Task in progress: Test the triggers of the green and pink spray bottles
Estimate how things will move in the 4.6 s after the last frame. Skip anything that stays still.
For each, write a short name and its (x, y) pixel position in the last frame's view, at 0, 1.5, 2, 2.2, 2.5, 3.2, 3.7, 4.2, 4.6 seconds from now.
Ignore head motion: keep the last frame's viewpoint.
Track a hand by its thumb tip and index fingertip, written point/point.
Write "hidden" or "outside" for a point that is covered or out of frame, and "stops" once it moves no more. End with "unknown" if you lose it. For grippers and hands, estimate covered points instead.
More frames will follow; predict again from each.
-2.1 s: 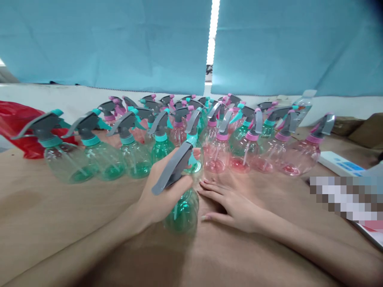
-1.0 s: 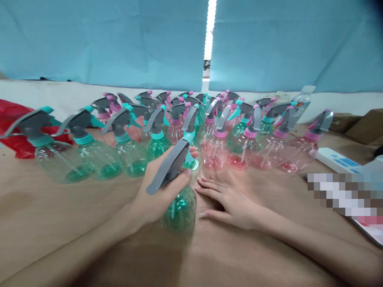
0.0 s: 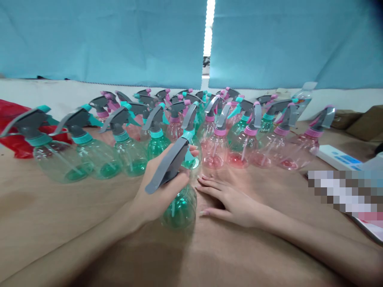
left hand: (187, 174)/(197, 151) (184, 171)/(194, 161) (188, 170)/(193, 157) (189, 169)/(192, 157) (190, 169)/(194, 154) (189, 169)/(195, 155) unknown

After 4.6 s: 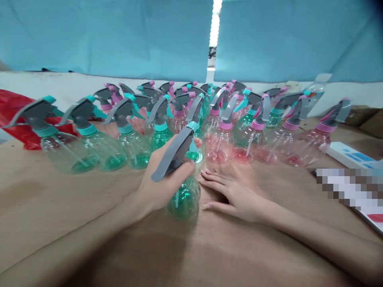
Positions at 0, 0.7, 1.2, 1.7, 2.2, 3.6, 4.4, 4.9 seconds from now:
left hand: (191, 163)/(193, 155) (193, 162)/(200, 147) (193, 162)/(199, 146) (196, 162)/(198, 149) (189, 164)/(196, 157) (193, 163)/(199, 147) (190, 165)/(198, 148) (192, 163)/(197, 155)

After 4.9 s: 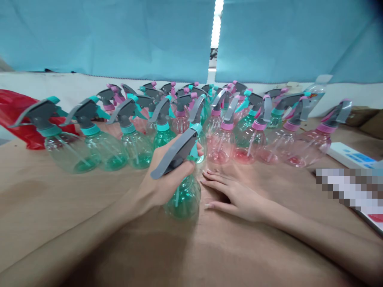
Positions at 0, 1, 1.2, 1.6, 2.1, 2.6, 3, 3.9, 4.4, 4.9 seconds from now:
green spray bottle with grey head: (182, 183) (185, 185) (185, 184) (168, 187) (37, 204) (25, 162) (46, 153) (32, 156) (30, 148) (30, 148)
green spray bottle with grey head: (63, 142) (63, 142) (63, 142) (63, 142) (63, 142) (63, 142) (63, 142) (54, 159) (2, 238) (159, 209)
left hand: (194, 162)/(199, 155) (201, 161)/(204, 151) (201, 163)/(202, 150) (176, 182)/(178, 178) outside/(28, 191) outside (21, 140)/(27, 140) (1, 157)/outside (3, 230)/(12, 172) (182, 181)/(178, 162)
right hand: (209, 210)/(200, 180) (209, 209)/(201, 181) (208, 210)/(202, 181) (201, 204)/(199, 184) (77, 205)/(89, 183) (31, 169)/(57, 156) (33, 161)/(63, 140) (25, 170)/(50, 142) (23, 248)/(38, 210) (157, 231)/(171, 196)

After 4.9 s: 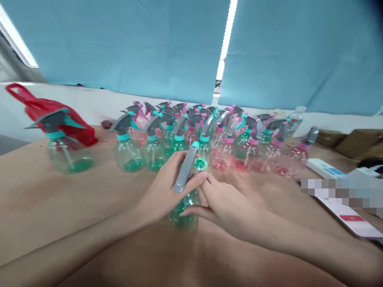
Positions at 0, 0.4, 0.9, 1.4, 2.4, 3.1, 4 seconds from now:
green spray bottle with grey head: (184, 195) (206, 181) (197, 172) stops
left hand: (205, 172)/(199, 161) (215, 162)/(217, 150) (203, 159)/(209, 146) (203, 160)/(209, 151) (201, 161)/(208, 155) (202, 159)/(208, 148) (205, 158)/(211, 149)
right hand: (181, 213)/(188, 189) (207, 200)/(206, 176) (214, 197)/(208, 179) stops

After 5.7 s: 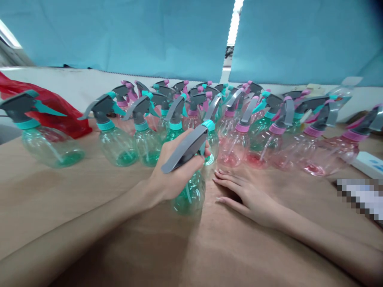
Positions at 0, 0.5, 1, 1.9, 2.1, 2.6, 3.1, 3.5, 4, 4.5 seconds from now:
green spray bottle with grey head: (187, 180) (189, 177) (190, 176) (190, 175) (190, 175) (191, 176) (190, 177) (189, 175) stops
left hand: (201, 157)/(207, 155) (203, 154)/(209, 143) (203, 153)/(213, 141) (205, 153)/(210, 135) (205, 157)/(208, 132) (203, 159)/(211, 138) (200, 162)/(211, 143) (199, 163)/(205, 142) (201, 162)/(210, 135) (204, 159)/(210, 137)

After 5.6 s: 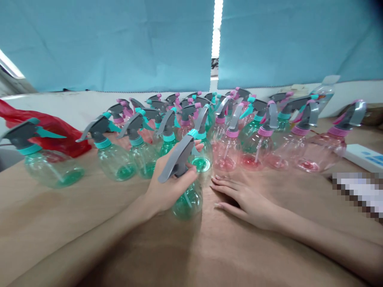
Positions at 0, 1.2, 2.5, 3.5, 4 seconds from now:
left hand: (197, 166)/(203, 146) (193, 173)/(198, 163) (199, 165)/(200, 148) (195, 170)/(200, 151) (192, 173)/(199, 165)

